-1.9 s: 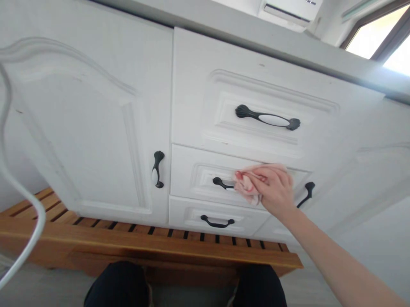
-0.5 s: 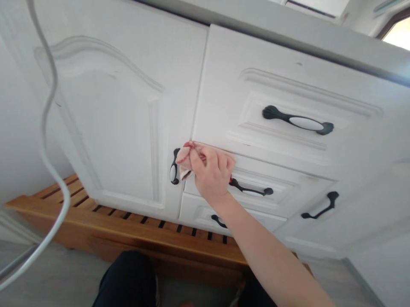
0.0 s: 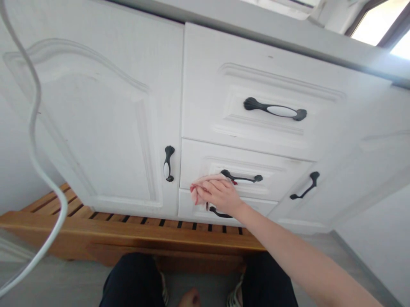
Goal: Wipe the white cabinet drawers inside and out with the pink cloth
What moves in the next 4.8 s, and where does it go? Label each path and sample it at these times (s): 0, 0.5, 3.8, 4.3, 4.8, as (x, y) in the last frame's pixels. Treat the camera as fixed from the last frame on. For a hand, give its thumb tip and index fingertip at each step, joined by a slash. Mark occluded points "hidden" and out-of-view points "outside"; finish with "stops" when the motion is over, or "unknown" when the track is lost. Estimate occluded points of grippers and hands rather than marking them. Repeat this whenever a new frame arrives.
pink cloth: (206, 188) (271, 195) (196, 196) (227, 226) (273, 270)
white drawer with black handle: (223, 212) (223, 212) hidden (221, 256) (223, 254)
right hand: (206, 194)/(199, 190) (271, 198)/(261, 192) (194, 196)/(195, 198) unknown

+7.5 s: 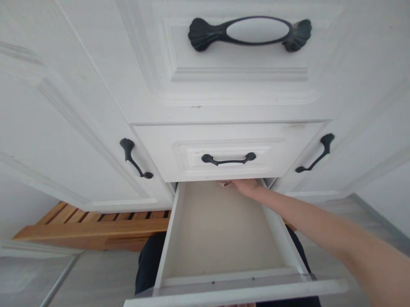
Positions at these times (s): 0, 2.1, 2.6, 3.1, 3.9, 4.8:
pink cloth: (225, 183) (183, 254) (270, 258) (264, 258) (254, 257) outside
right hand: (228, 184)/(223, 183) (183, 267)/(175, 263) (277, 259)/(274, 260) unknown

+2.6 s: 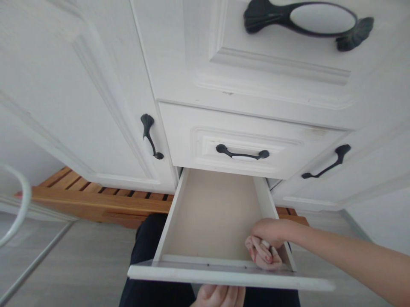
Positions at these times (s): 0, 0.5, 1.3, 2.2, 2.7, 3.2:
pink cloth: (263, 252) (257, 251) (248, 249) (152, 284) (339, 293) (314, 266)
white drawer with black handle: (222, 235) (225, 239) (222, 233) (225, 232) (223, 234) (225, 218)
left hand: (241, 284)/(241, 285) (241, 280)/(240, 286) (241, 282)/(242, 284) (234, 291)/(242, 288) (238, 292)/(244, 286) (237, 257)/(244, 247)

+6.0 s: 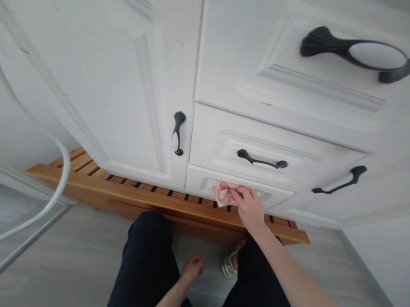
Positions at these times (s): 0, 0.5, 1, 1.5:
pink cloth: (225, 194) (250, 207) (193, 184) (190, 196)
right hand: (235, 196)/(227, 189) (262, 215)/(253, 204) (200, 188)/(199, 183) (188, 198)/(189, 197)

